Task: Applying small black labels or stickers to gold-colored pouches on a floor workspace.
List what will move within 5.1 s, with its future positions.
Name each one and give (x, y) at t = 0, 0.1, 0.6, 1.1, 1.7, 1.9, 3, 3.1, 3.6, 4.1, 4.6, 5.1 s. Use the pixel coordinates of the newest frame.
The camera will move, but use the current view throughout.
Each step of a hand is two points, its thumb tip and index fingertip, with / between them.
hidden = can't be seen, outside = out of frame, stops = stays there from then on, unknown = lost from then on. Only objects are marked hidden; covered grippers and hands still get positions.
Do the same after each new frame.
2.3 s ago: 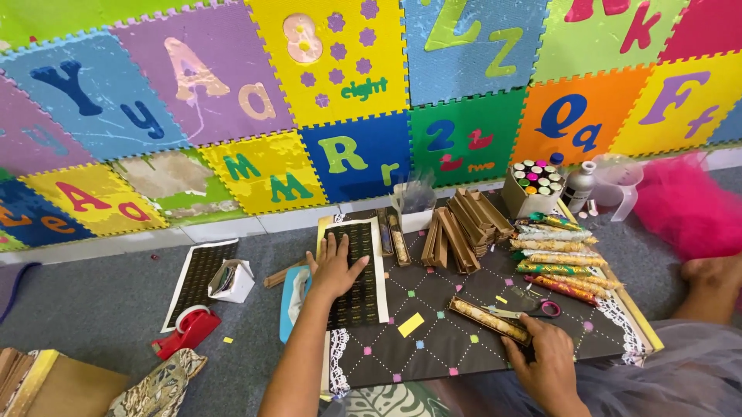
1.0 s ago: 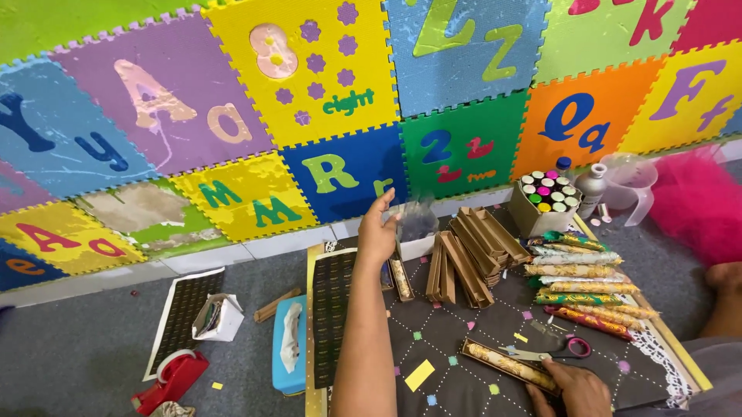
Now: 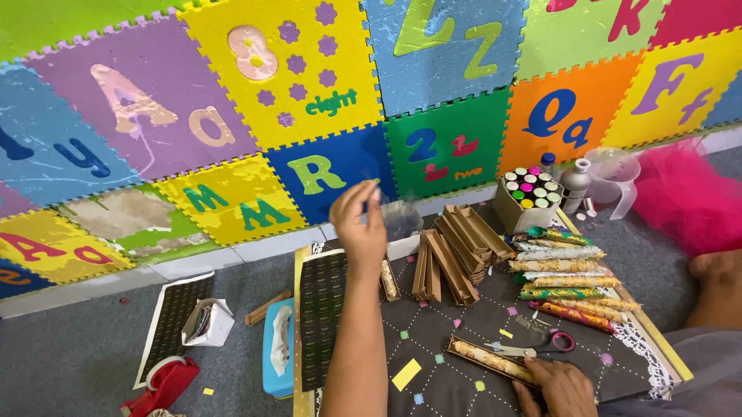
clear plastic sleeve: (377, 191) (364, 185) (352, 199) (343, 213) (483, 309) (491, 310) (495, 304) (496, 303) (518, 335) (507, 324) (514, 341) (510, 338)
scissors with black and pink handles: (536, 349) (536, 349) (536, 349) (536, 349) (536, 349) (536, 349) (536, 349) (536, 349) (536, 349) (536, 349) (536, 349) (537, 371)
left hand: (377, 193)/(376, 184) (357, 194)/(352, 187) (327, 207)/(314, 207) (330, 220)/(315, 221) (441, 257)/(437, 248) (452, 274)/(453, 264) (453, 270)/(454, 263) (459, 269)/(459, 260) (502, 307)/(508, 267) (433, 267)/(416, 230) (339, 230)/(338, 231) (357, 258)/(359, 259)
right hand: (515, 384)/(528, 358) (513, 385)/(526, 357) (516, 385)/(528, 358) (517, 386)/(528, 357) (525, 362)/(529, 323) (507, 336)/(508, 304) (560, 330)/(538, 341) (540, 337)/(554, 317) (525, 381)/(540, 342) (535, 352)/(532, 334) (568, 356)/(570, 352) (575, 376)/(572, 341)

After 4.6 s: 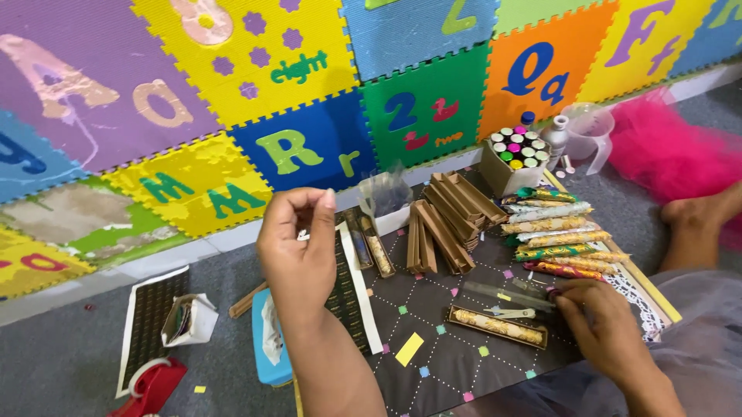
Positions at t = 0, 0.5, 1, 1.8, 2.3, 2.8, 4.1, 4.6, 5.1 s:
clear plastic sleeve: (508, 295) (502, 293) (514, 278) stops
scissors with black and pink handles: (531, 313) (546, 344) (615, 380) outside outside outside (331, 311) (322, 294) (341, 298)
small black label with yellow backing: (409, 349) (409, 349) (408, 344) (413, 380) (406, 371) (430, 369) (415, 308) stops
left hand: (327, 198)/(326, 200) (359, 225)/(360, 226) (426, 376)/(405, 344) (400, 387)/(405, 372) (402, 382)/(395, 353) (419, 357)/(417, 358) (413, 316)/(404, 318) stops
right hand: (560, 303)/(561, 300) (565, 321)/(560, 289) (575, 339)/(580, 316) (599, 367)/(603, 340) (649, 371)/(648, 352) (480, 397)/(477, 390) (449, 370)/(441, 358) (443, 368)/(428, 333) (449, 373)/(444, 359)

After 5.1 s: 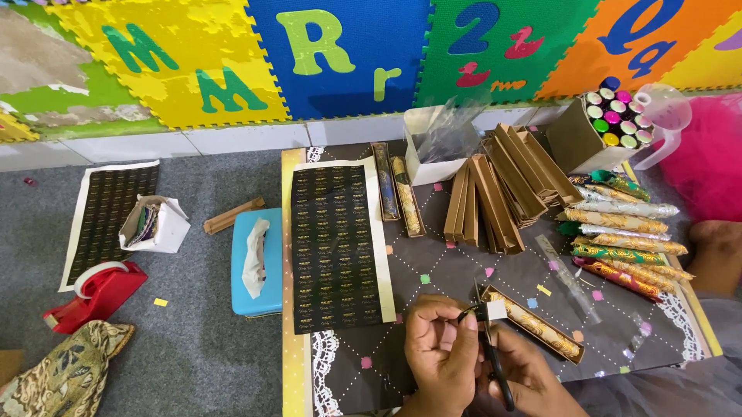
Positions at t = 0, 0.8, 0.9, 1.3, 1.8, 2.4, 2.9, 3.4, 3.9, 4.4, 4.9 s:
small black label with yellow backing: (479, 312) (474, 312) (474, 312) (468, 312) (454, 305) (458, 307) (462, 313) stops
left hand: (468, 318)/(458, 318) (465, 319)/(453, 319) (465, 318)/(453, 318) (462, 318)/(451, 318) (449, 312)/(442, 304) (456, 311)/(453, 303) (465, 319)/(456, 309) (466, 318)/(459, 313) stops
right hand: (487, 383)/(473, 357) (482, 381)/(479, 365) (482, 380)/(479, 367) (484, 368)/(477, 369) (483, 376)/(469, 359) (478, 381)/(471, 363) (488, 385)/(472, 366) (493, 385)/(472, 365) (483, 381)/(480, 375) (484, 372)/(485, 379) (490, 386)/(483, 375)

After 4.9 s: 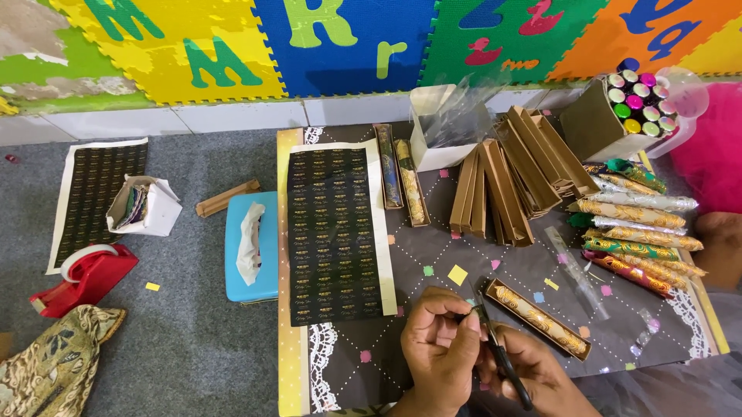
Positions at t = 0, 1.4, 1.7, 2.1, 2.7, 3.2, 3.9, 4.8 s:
small black label with yellow backing: (475, 312) (475, 311) (475, 311) (475, 310) (474, 311) (473, 309) (458, 300) (459, 297)
left hand: (473, 317)/(467, 313) (473, 316)/(465, 312) (472, 316)/(465, 312) (473, 316)/(466, 312) (473, 315)/(464, 311) (470, 314)/(462, 311) (456, 305)/(455, 290) (449, 297)/(442, 296)
right hand: (496, 384)/(488, 371) (500, 387)/(489, 372) (498, 385)/(492, 375) (498, 382)/(492, 376) (494, 381)/(491, 377) (490, 370)/(489, 377) (496, 374)/(485, 366) (480, 379)/(484, 374)

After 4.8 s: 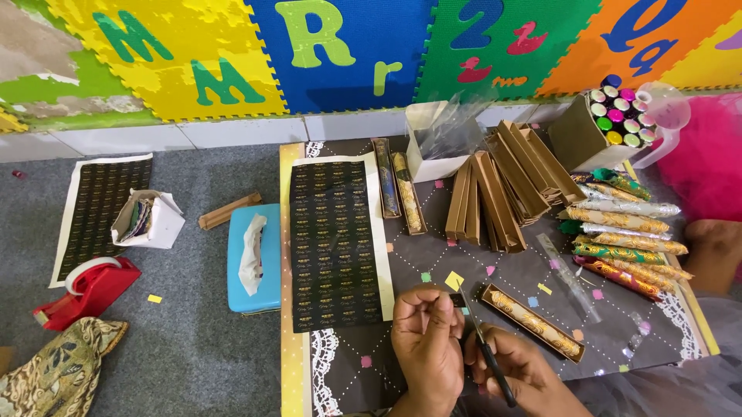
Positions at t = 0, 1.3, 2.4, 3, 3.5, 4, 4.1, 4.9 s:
scissors with black and pink handles: (482, 343) (481, 339) (490, 334) (490, 361) (466, 362) (473, 395) (477, 396) (484, 392)
small black label with yellow backing: (456, 300) (465, 304) (448, 297) (426, 280) (369, 326) (440, 340) (446, 339) (458, 345)
left hand: (445, 300)/(439, 299) (458, 305)/(449, 309) (441, 301)/(432, 302) (419, 287)/(412, 284) (372, 330)/(358, 320) (441, 353)/(427, 342) (450, 354)/(436, 341) (465, 359)/(448, 329)
right hand: (477, 379)/(481, 375) (479, 380)/(478, 370) (482, 370)/(474, 364) (466, 357)/(481, 361) (446, 357)/(463, 352) (439, 373)/(456, 349) (445, 370)/(459, 345) (454, 358)/(462, 343)

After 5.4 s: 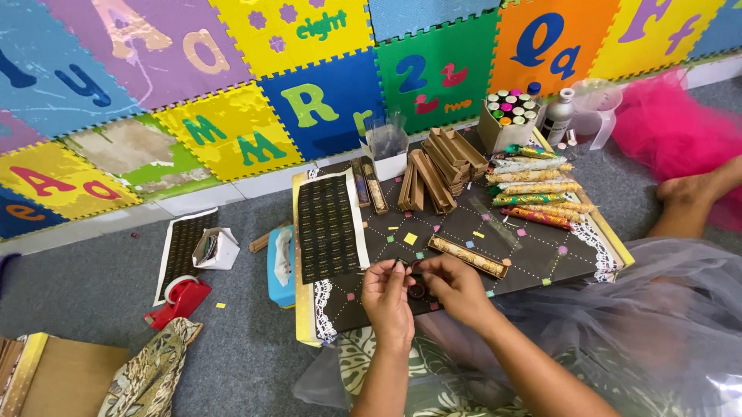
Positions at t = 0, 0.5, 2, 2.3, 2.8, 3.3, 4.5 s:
small black label with yellow backing: (405, 266) (452, 274) (451, 247) (454, 248) stops
left hand: (399, 268)/(392, 264) (446, 277)/(441, 273) (445, 247)/(450, 237) (448, 248)/(450, 243) stops
right hand: (426, 275)/(420, 268) (458, 285)/(455, 267) (485, 279)/(486, 260) stops

